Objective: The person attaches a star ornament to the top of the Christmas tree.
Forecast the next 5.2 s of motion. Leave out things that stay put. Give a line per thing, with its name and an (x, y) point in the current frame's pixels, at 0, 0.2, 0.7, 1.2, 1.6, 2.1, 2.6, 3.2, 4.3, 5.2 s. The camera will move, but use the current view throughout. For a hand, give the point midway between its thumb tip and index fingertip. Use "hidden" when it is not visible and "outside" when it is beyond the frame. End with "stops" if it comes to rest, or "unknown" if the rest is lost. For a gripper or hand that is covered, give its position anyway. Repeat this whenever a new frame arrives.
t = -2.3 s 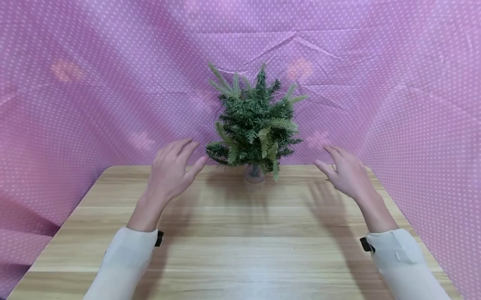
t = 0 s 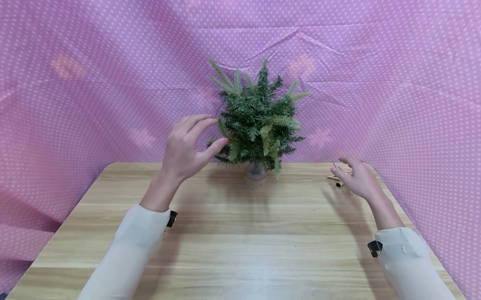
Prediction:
left hand: (218, 131) (220, 130) (226, 125) (232, 120) (237, 118) (242, 117) (245, 117) (250, 118) unknown
right hand: (332, 162) (332, 164) (336, 165) (341, 165) (345, 171) (350, 175) unknown

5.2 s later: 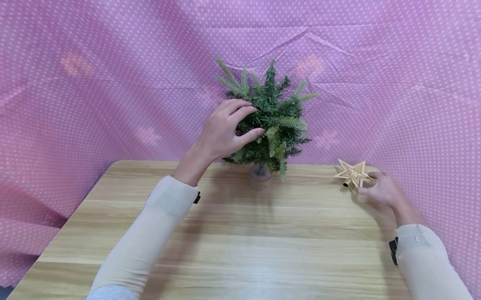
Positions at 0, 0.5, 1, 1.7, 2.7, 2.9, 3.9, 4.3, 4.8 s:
gold star tree topper: (352, 174) (352, 170) (348, 163) (346, 156) (345, 146) (345, 144) (340, 132) (340, 126) (338, 120)
right hand: (358, 181) (357, 177) (353, 170) (352, 164) (350, 155) (349, 153) (344, 142) (344, 137) (343, 132)

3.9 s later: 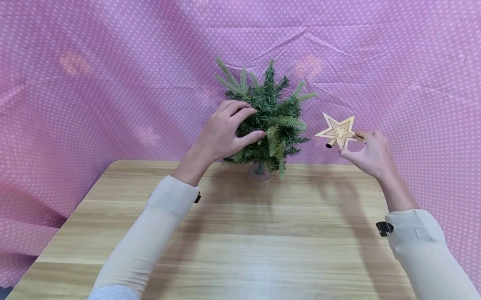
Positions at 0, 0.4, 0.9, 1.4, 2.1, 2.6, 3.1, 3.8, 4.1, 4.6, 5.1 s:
gold star tree topper: (338, 132) (338, 126) (336, 119) (336, 111) (335, 100) (334, 91) (328, 82) (320, 73) (314, 69) (305, 63) (300, 58)
right hand: (343, 142) (342, 136) (341, 131) (341, 124) (340, 113) (338, 106) (332, 97) (323, 87) (318, 84) (310, 76) (306, 70)

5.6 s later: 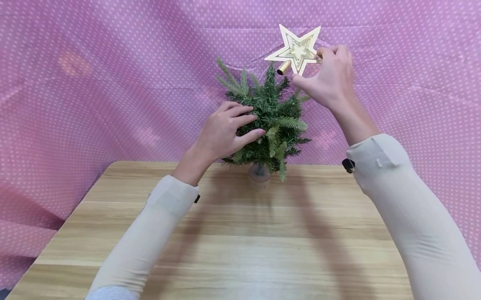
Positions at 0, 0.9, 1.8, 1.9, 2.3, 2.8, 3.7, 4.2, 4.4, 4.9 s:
gold star tree topper: (298, 51) (289, 45) (287, 42) (288, 42) (287, 41) (286, 40) (280, 39) (275, 40) stops
right hand: (303, 63) (294, 60) (292, 57) (293, 57) (293, 55) (293, 54) (290, 51) (286, 50) stops

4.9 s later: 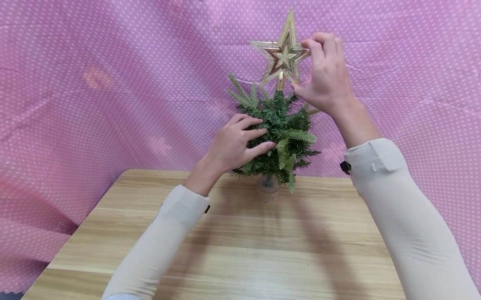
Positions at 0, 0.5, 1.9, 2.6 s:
gold star tree topper: (284, 56) (283, 56) (283, 66) (282, 65)

